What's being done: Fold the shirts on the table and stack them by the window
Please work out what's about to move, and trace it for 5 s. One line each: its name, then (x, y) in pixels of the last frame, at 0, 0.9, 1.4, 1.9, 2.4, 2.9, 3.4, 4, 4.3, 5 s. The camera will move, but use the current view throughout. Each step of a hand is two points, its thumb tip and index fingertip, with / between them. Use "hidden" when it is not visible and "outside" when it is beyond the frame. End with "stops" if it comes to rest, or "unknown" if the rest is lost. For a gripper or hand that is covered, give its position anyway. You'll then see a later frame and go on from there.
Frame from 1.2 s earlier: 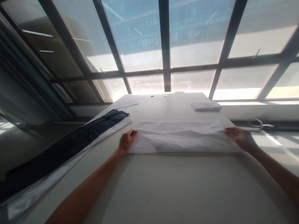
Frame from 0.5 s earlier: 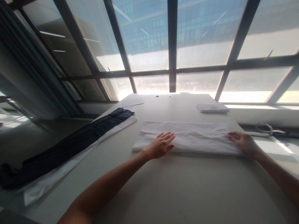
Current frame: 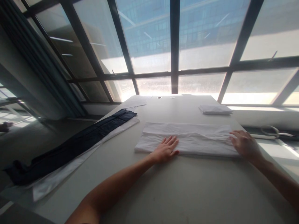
white shirt: (188, 139) (187, 138) (187, 139) (185, 138) (185, 139) (182, 138) (182, 139) (186, 140) (185, 139) (182, 139)
left hand: (180, 152)/(180, 141) (149, 134)/(145, 136) (146, 135)/(143, 135) (169, 139)/(171, 132) (176, 148)/(176, 138) (169, 145)/(169, 136) (142, 141)/(143, 134) (139, 138)/(139, 139) stops
right hand: (230, 137)/(228, 134) (193, 134)/(191, 134) (193, 133)/(191, 132) (188, 135)/(185, 130) (183, 146)/(183, 136) (219, 142)/(220, 134) (222, 144)/(221, 136) (235, 140)/(233, 134) unknown

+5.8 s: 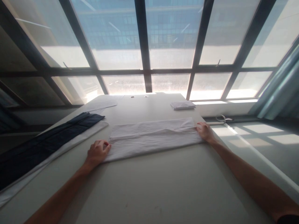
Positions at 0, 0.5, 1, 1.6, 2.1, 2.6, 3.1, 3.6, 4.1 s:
left hand: (109, 145)/(107, 145) (109, 145)/(109, 139) (109, 145)/(109, 139) (109, 145)/(110, 139) (109, 146)/(110, 140) (107, 144)/(109, 141) (114, 142)/(113, 141) (113, 139)/(111, 144) (114, 142)/(114, 137)
right hand: (196, 126)/(197, 123) (186, 132)/(186, 125) (192, 126)/(193, 122) (188, 124)/(189, 120) (183, 128)/(183, 124) (188, 126)/(188, 123) (185, 128)/(183, 129) (190, 128)/(189, 129) unknown

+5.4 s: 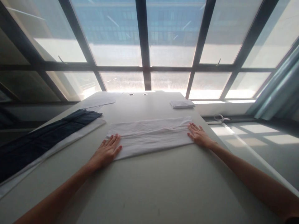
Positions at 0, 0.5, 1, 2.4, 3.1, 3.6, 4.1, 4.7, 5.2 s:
white shirt: (154, 136) (155, 135) (153, 137) (145, 138) (140, 139) stops
left hand: (119, 146)/(120, 137) (125, 137)/(120, 128) (175, 133)/(174, 127) (171, 118)/(174, 122) unknown
right hand: (188, 133)/(187, 125) (198, 125)/(198, 124) (188, 121)/(190, 124) (171, 120)/(171, 126) (175, 145)/(168, 133) (171, 149)/(164, 139) (177, 128)/(172, 130) (169, 117)/(168, 120) (169, 123)/(167, 121)

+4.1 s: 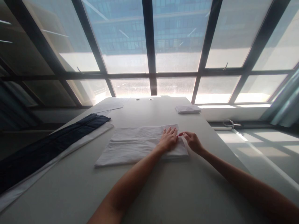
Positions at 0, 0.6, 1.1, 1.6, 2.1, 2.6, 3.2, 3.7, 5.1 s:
left hand: (178, 136)/(178, 130) (177, 136)/(177, 130) (176, 138)/(177, 130) (169, 132)/(169, 127) (169, 133)/(169, 128) (169, 133)/(170, 128) (169, 133)/(170, 128) (174, 135)/(173, 130) (122, 140)/(120, 135)
right hand: (182, 134)/(177, 135) (174, 122)/(173, 126) (174, 129)/(172, 126) (179, 131)/(179, 126) (177, 124)/(175, 124) (174, 121)/(177, 127) (167, 149)/(169, 137) (169, 163)/(167, 149) (163, 143)/(162, 135)

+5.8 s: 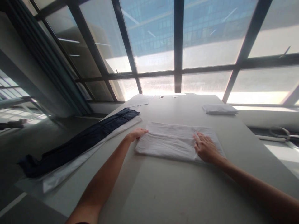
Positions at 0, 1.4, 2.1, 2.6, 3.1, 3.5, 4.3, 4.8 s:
right hand: (196, 144)/(193, 135) (194, 143)/(192, 135) (194, 144)/(192, 135) (194, 143)/(192, 135) (193, 142)/(192, 133) (208, 130)/(205, 130) (196, 138)/(198, 138) (193, 136)/(195, 138)

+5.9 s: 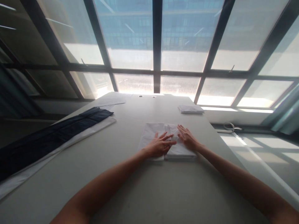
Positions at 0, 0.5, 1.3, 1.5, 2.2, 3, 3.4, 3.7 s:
left hand: (170, 147)/(177, 144) (172, 146)/(177, 142) (164, 140)/(166, 132) (164, 140)/(166, 133) (171, 146)/(175, 140) (170, 144)/(167, 132) (169, 149)/(167, 136) (164, 133)/(164, 128)
right hand: (179, 133)/(177, 126) (179, 145)/(177, 137) (166, 148)/(166, 137) (164, 153)/(163, 140) (177, 126)/(175, 123) (182, 135)/(180, 132) (179, 131)/(175, 129) (175, 128)/(173, 127)

